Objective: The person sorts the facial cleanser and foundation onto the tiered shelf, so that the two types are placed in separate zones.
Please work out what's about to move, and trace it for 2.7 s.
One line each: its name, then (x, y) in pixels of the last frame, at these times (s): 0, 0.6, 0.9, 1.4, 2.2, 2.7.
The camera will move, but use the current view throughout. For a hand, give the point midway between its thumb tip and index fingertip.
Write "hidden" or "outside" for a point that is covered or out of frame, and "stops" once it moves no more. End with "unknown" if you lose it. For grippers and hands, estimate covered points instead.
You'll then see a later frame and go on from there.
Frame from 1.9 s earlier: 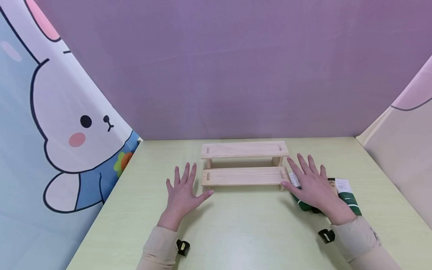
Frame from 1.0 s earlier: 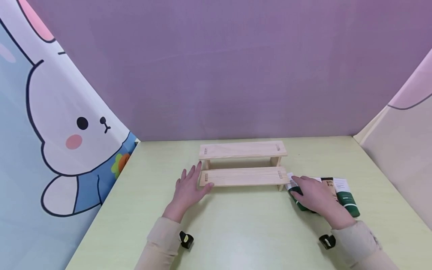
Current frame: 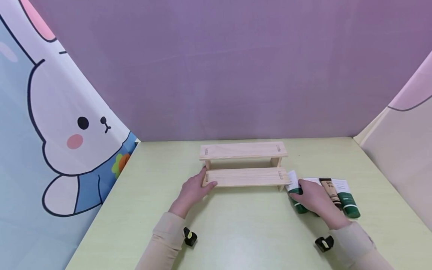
white and green cleanser tube: (296, 191) (305, 183) (304, 178) (291, 166) (249, 145) (226, 141)
right hand: (293, 192) (305, 183) (304, 178) (290, 166) (247, 145) (226, 139)

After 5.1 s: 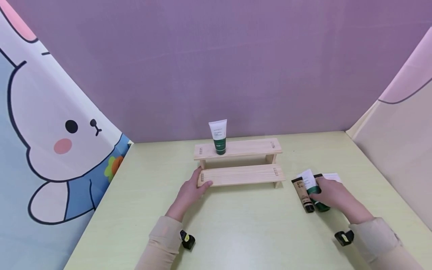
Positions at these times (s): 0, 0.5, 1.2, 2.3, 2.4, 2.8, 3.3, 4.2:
white and green cleanser tube: (314, 190) (313, 185) (309, 173) (276, 153) (272, 151) (252, 142) (241, 136) (240, 136)
right hand: (313, 191) (314, 186) (308, 173) (276, 154) (271, 152) (252, 143) (240, 137) (280, 158)

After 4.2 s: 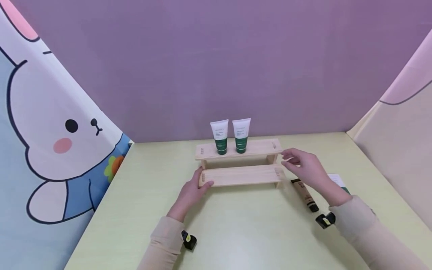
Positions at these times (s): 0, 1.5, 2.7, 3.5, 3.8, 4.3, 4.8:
white and green cleanser tube: (340, 186) (342, 191) (332, 180) (312, 168) (302, 162) (284, 152) (270, 139)
right hand: (280, 158) (343, 188) (330, 179) (309, 167) (300, 162) (283, 152) (270, 140)

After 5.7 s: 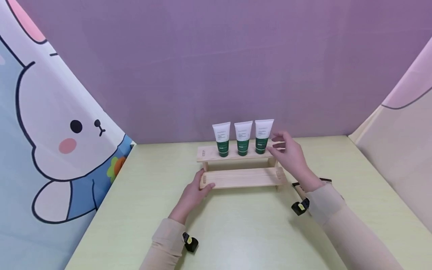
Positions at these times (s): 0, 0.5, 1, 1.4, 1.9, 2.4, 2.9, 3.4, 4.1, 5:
beige foundation tube with black cap: (300, 193) (300, 193) (305, 197) (305, 198) (305, 194) (300, 186) (285, 178) (258, 171) (233, 168) (232, 169)
right hand: (269, 142) (290, 166) (304, 194) (304, 194) (304, 192) (299, 184) (284, 175) (257, 170) (231, 169) (250, 175)

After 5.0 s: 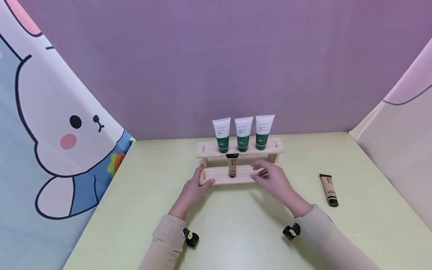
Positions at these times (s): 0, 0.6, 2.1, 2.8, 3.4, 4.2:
beige foundation tube with black cap: (329, 190) hidden (328, 189) (318, 184) (300, 175) (261, 164)
right hand: (251, 172) (293, 173) (325, 190) (316, 182) (298, 172) (260, 163)

